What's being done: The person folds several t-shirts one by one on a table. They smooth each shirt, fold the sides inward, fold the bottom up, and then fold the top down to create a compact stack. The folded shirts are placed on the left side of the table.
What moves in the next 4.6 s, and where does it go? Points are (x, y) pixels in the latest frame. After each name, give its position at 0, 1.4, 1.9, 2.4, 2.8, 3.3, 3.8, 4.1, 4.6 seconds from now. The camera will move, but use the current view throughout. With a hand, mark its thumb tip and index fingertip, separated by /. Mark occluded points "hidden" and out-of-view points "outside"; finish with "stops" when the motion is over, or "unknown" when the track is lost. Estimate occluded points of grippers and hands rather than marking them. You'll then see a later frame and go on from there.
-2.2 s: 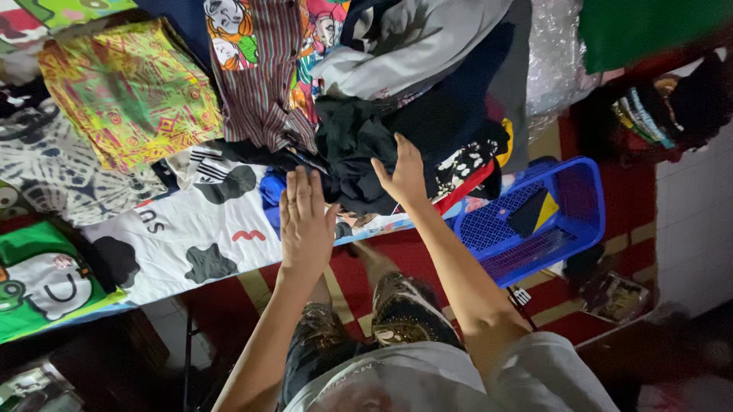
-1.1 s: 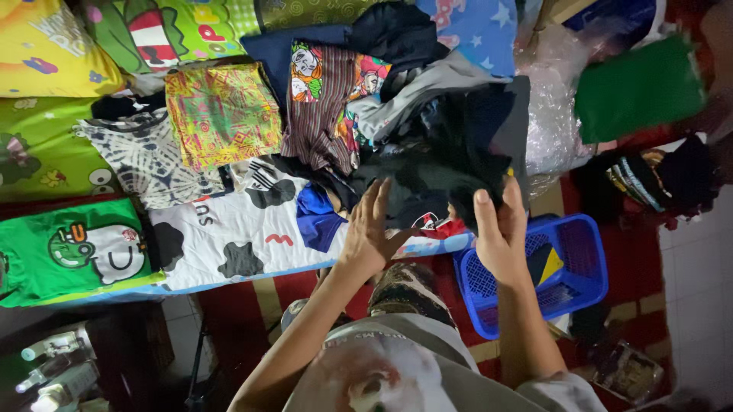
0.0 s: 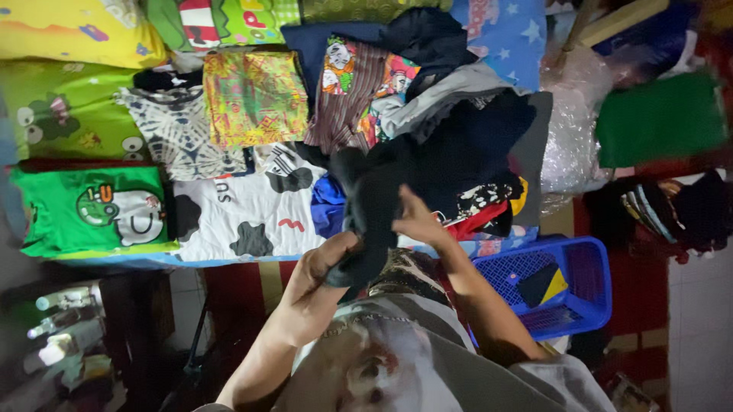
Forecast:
black t-shirt with Paris print: (371, 212) (277, 257) (214, 246) (156, 234) (203, 233) (234, 227) (255, 171) (274, 178) (282, 180)
left hand: (352, 276)/(357, 241) (262, 318)/(274, 261) (182, 287)/(171, 271) (89, 305)/(75, 285) (116, 314)/(104, 306) (158, 245)/(148, 240) unknown
right hand: (387, 221)/(388, 184) (287, 293)/(291, 292) (225, 282)/(222, 257) (263, 219)/(262, 202) (311, 252)/(302, 232) (327, 216)/(327, 207) (319, 137)/(320, 124) (324, 195)/(344, 179) (363, 196)/(372, 192)

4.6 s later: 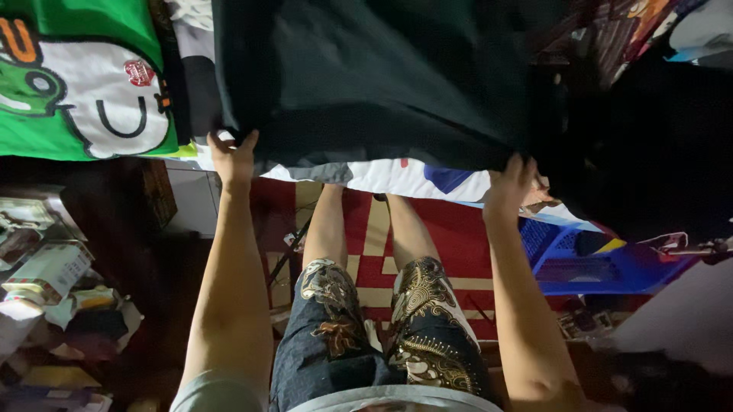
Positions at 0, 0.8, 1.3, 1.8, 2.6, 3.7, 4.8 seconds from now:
black t-shirt with Paris print: (372, 80) (354, 105) outside (312, 108) (370, 108) (366, 127) (380, 89)
left hand: (253, 133)/(223, 132) (73, 208)/(90, 186) outside outside (219, 194)/(224, 198) (173, 173)/(183, 190) (215, 117)/(226, 117)
right hand: (517, 158)/(524, 149) (595, 201)/(614, 198) (732, 79)/outside (660, 189)/(653, 196) (515, 206)/(528, 190) (543, 177)/(548, 171) (528, 143)/(535, 157)

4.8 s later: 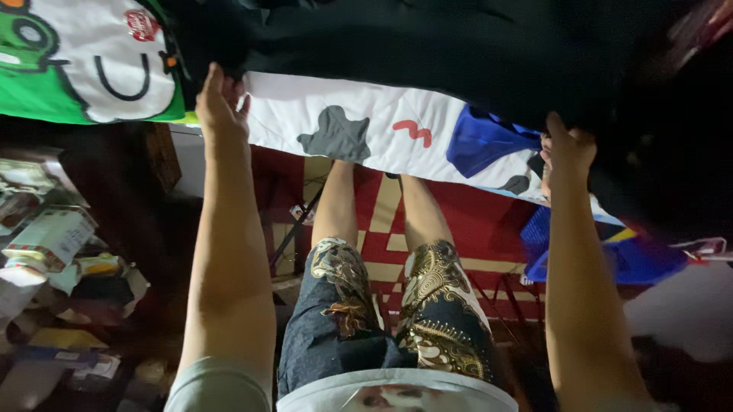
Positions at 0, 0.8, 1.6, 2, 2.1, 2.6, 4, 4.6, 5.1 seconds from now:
black t-shirt with Paris print: (395, 46) (381, 66) (381, 76) (379, 74) (374, 72) (373, 68) (398, 51) (401, 36) (395, 51)
left hand: (209, 66)/(221, 69) (186, 125)/(176, 116) (216, 85)/(211, 87) (225, 78)/(225, 88) (225, 90)/(223, 98) (228, 119)/(225, 124) unknown
right hand: (549, 118)/(555, 134) (552, 157)/(570, 151) (366, 127)/(366, 133) (297, 82)/(303, 91) (298, 83)/(306, 91) (319, 98)/(328, 101) (573, 22)/outside outside (634, 35)/(645, 42)

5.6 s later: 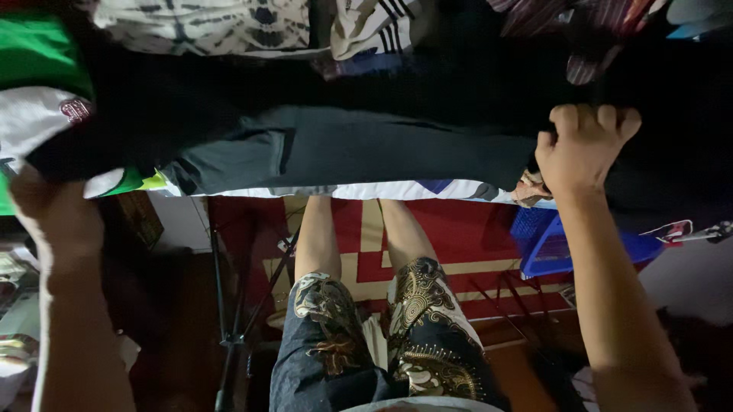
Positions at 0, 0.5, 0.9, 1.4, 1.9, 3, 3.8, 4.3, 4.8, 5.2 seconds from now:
black t-shirt with Paris print: (344, 132) (345, 125) (341, 123) (354, 116) (366, 108) (368, 107) (352, 110) (325, 119) (310, 121) (327, 120)
left hand: (90, 177)/(80, 160) (154, 161)/(160, 143) (143, 86)/(126, 54) (115, 79)/(111, 57) (193, 78)/(185, 55) (317, 129)/(327, 117) (265, 133)/(242, 107) (195, 168)/(169, 152) (171, 122)/(142, 112) (197, 143)/(185, 110)
right hand: (561, 135)/(558, 134) (529, 107)/(545, 84) (538, 71)/(547, 66) (566, 57)/(576, 48) (562, 65)/(573, 68) (536, 120)/(538, 115) (520, 101)/(544, 85) (221, 147)/(229, 114) (261, 119)/(265, 114) (285, 127)/(291, 111)

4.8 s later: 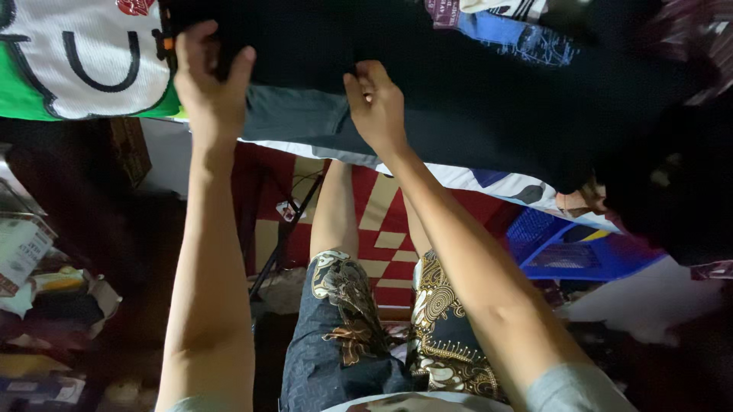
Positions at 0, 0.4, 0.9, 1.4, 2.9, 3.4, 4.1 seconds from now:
black t-shirt with Paris print: (407, 89) (421, 92) (450, 96) (478, 102) (386, 103) (346, 103) (353, 94)
left hand: (247, 57)/(218, 36) (264, 88)/(263, 45) (406, 121)/(430, 80) (596, 140)/(617, 112) (354, 87)/(365, 83) (250, 59)/(245, 57) (263, 53)/(247, 35)
right hand: (347, 75)/(352, 70) (370, 90)/(383, 73) (596, 148)/(632, 147) (606, 155)/(615, 160) (349, 151)/(357, 117) (286, 139)/(284, 105) (439, 130)/(445, 132)

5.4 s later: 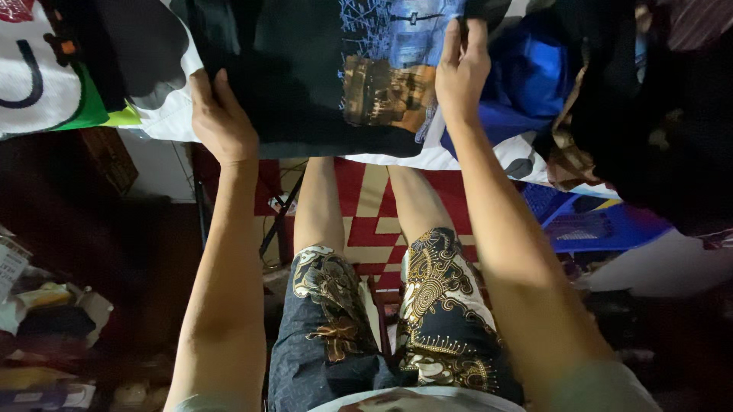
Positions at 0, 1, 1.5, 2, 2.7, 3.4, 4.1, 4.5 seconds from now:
black t-shirt with Paris print: (332, 71) (328, 80) (324, 82) (341, 131) (350, 91) (263, 144) outside outside
left hand: (220, 73)/(208, 75) (341, 89)/(326, 46) (279, 107)/(274, 94) (234, 136)/(280, 113) (288, 85)/(288, 76) (194, 211)/(196, 183) outside outside
right hand: (449, 28)/(453, 31) (369, 87)/(381, 49) (400, 103)/(411, 83) (352, 276)/(326, 258) (416, 60)/(437, 48) (356, 94)/(350, 72) outside outside

